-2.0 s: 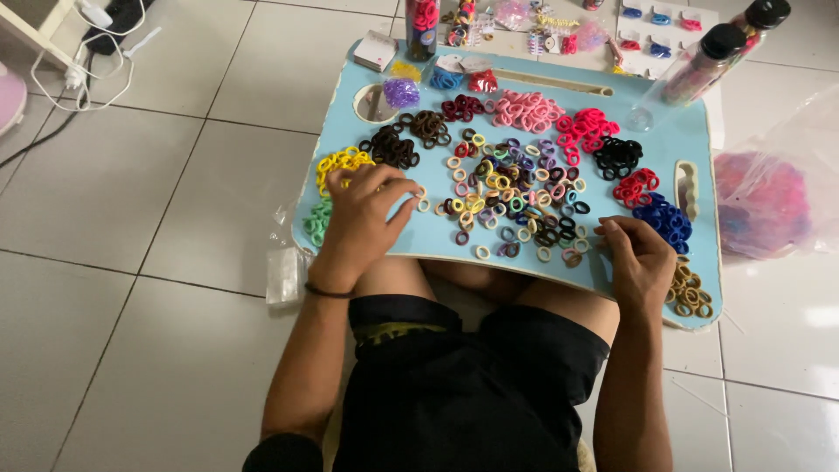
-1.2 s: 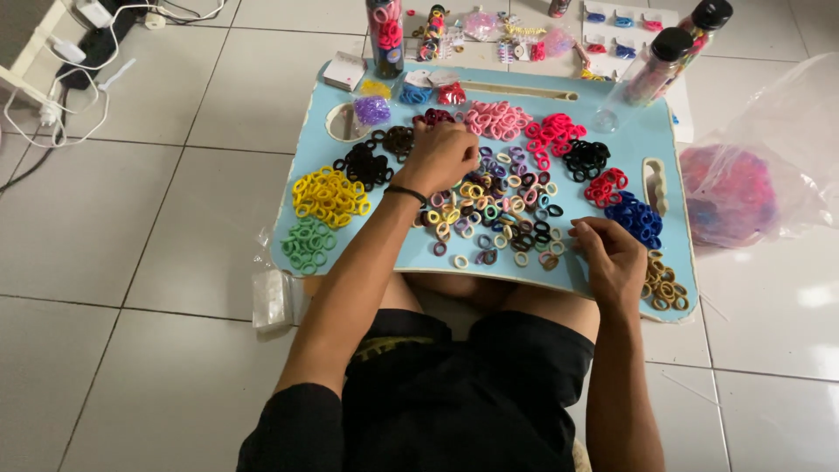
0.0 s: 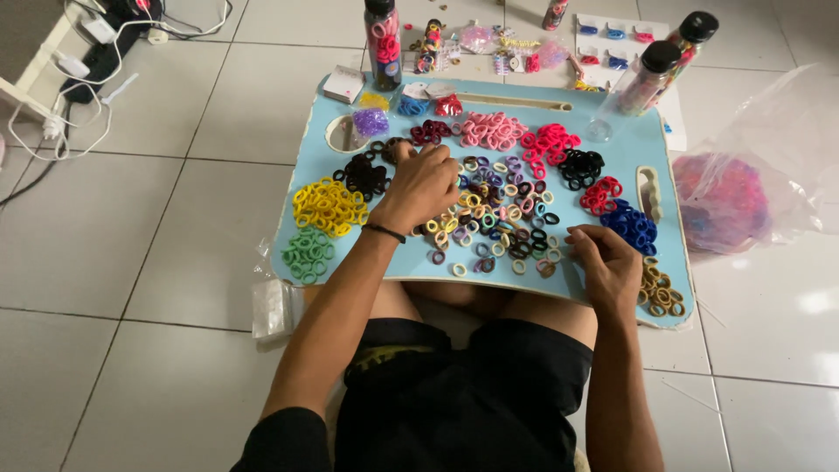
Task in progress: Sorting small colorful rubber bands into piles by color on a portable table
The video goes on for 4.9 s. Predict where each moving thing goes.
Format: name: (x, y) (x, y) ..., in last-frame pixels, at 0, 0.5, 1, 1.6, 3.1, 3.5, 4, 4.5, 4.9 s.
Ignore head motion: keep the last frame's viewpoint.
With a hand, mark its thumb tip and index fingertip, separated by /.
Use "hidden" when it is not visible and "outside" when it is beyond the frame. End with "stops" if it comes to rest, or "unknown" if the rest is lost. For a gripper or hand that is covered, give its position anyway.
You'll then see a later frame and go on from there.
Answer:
mint green band: hidden (355, 194) (284, 234) (293, 239) hidden hidden hidden hidden hidden
brown band: hidden hidden hidden (313, 260) (383, 151) (397, 142) hidden hidden hidden
left hand: (452, 188)/(444, 184) (353, 204)/(347, 196) (282, 240)/(275, 235) (297, 246)/(292, 242) (382, 152)/(379, 148) (389, 143)/(392, 140) (394, 122)/(394, 116) (434, 155)/(438, 149) (437, 160)/(438, 142)

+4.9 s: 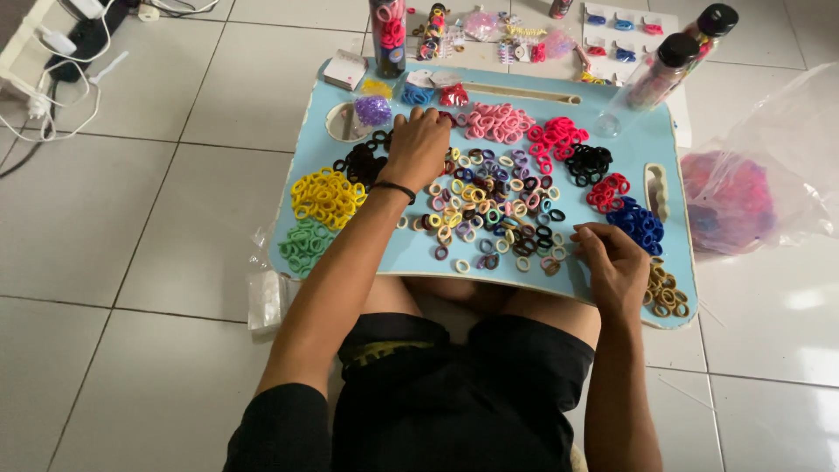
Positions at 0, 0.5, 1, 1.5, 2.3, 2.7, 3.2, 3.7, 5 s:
brown band: hidden hidden hidden (438, 224) (439, 222) (440, 200) (407, 147) (405, 144) hidden
left hand: (440, 152)/(442, 133) (391, 125)/(388, 128) (439, 203)/(442, 191) (434, 229)/(435, 219) (435, 227)/(432, 220) (436, 199)/(436, 191) (405, 149)/(402, 143) (396, 144)/(402, 141) (491, 235)/(474, 181)
right hand: (584, 231)/(578, 229) (584, 230)/(579, 226) (584, 229)/(581, 226) (584, 230)/(579, 227) (584, 231)/(580, 227) (584, 231)/(579, 227) (585, 230)/(580, 226) (585, 230)/(581, 226) (516, 262)/(546, 202)

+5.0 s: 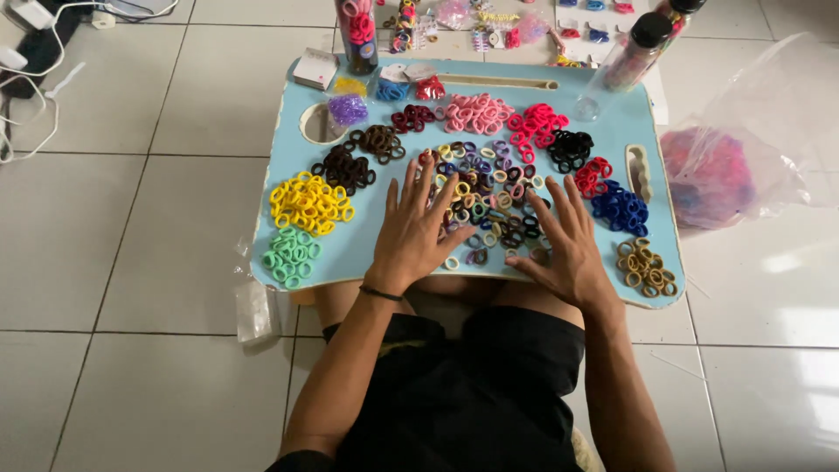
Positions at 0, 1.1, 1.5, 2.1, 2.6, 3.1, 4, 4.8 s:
pile of mixed-color bands: (484, 199) (463, 198) stops
red band: (425, 159) (425, 159) (425, 159) (425, 159) (423, 157) (518, 122) hidden hidden
left hand: (477, 227)/(456, 174) (463, 223)/(452, 180) (462, 221)/(452, 182) (394, 186)/(412, 171) stops
right hand: (504, 254)/(529, 191) (483, 222)/(482, 202) (508, 207)/(508, 183) (453, 149)/(457, 145) (428, 161)/(432, 153) (524, 124)/(524, 113) (490, 221)/(498, 176) (475, 173)/(469, 152)

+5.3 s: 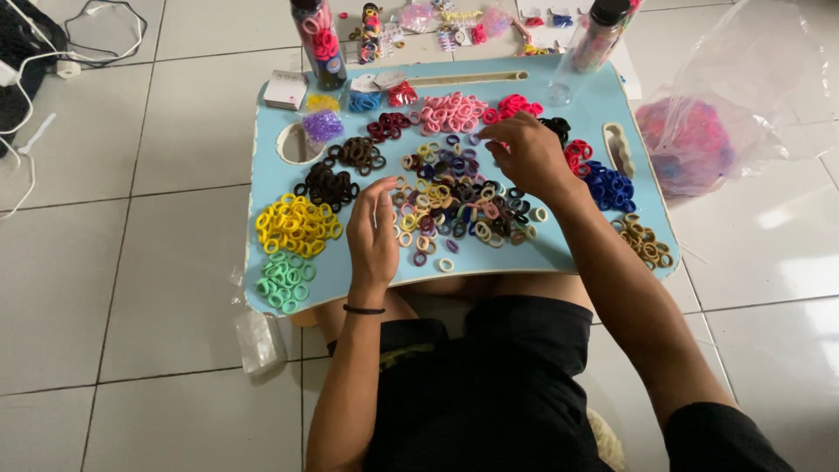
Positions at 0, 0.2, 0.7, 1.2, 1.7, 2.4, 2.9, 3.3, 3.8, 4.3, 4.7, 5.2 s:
light pink band: (475, 139) (475, 143) (477, 152) (478, 163) (479, 175) hidden hidden hidden hidden (445, 155) (440, 161) (433, 169)
maroon band: hidden hidden hidden hidden hidden hidden (413, 164) (414, 152) (402, 129) hidden hidden hidden
left hand: (381, 198)/(395, 185) (382, 197)/(396, 186) (385, 199)/(397, 187) (386, 203)/(400, 188) (381, 211)/(395, 193) (374, 210)/(380, 192) (374, 211)/(380, 193) (374, 212)/(380, 193) (372, 209)/(380, 194) (376, 212)/(380, 194) stops
right hand: (488, 146)/(480, 138) (478, 147)/(473, 141) (480, 156)/(470, 147) (477, 170)/(475, 170) (465, 179)/(464, 174) (426, 191)/(420, 185) (414, 168)/(418, 162) (416, 156)/(420, 154) (407, 125)/(406, 134) (433, 169)/(427, 167) (436, 177)/(440, 171) (430, 183)/(430, 177)

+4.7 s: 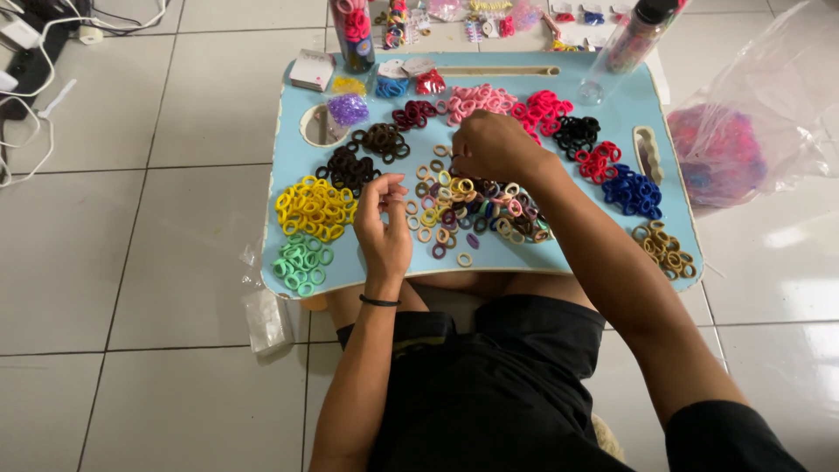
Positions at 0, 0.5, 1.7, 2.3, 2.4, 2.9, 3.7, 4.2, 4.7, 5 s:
light pink band: (462, 152) (454, 159) (440, 109) (487, 116) (479, 117) (466, 116) (443, 114) hidden hidden hidden
maroon band: hidden hidden hidden hidden hidden hidden (437, 210) (432, 196) (468, 148) (458, 125)
left hand: (395, 199)/(400, 179) (397, 201)/(402, 181) (394, 197)/(403, 184) (392, 197)/(401, 183) (392, 199)/(401, 184) (393, 199)/(400, 184) (446, 210)/(434, 217) (428, 194)/(425, 194) (468, 152)/(464, 149) (462, 131)/(457, 128)
right hand: (456, 168)/(460, 162) (451, 173)/(450, 168) (420, 109)/(426, 107) (473, 118)/(469, 118) (461, 116)/(457, 110) (442, 128)/(447, 122) (424, 114)/(429, 108) (491, 98)/(486, 85) (536, 85)/(530, 74) (536, 92)/(531, 78)

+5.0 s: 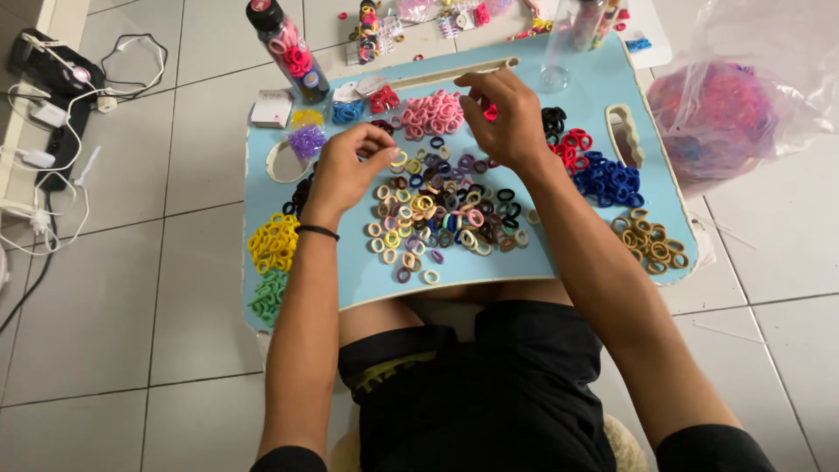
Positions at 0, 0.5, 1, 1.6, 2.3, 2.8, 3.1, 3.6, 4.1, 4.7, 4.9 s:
maroon band: hidden (403, 182) (386, 134) hidden hidden hidden hidden hidden hidden hidden hidden
maroon band: hidden hidden hidden (429, 191) (367, 133) (371, 131) hidden hidden hidden hidden hidden
left hand: (398, 151)/(392, 149) (400, 181)/(396, 180) (387, 147)/(385, 140) (423, 197)/(417, 192) (364, 135)/(364, 140) (363, 128)/(361, 119) (415, 180)/(415, 159) (450, 218)/(454, 190) (412, 207)/(420, 187) (389, 245)/(391, 235) (415, 227)/(409, 211)

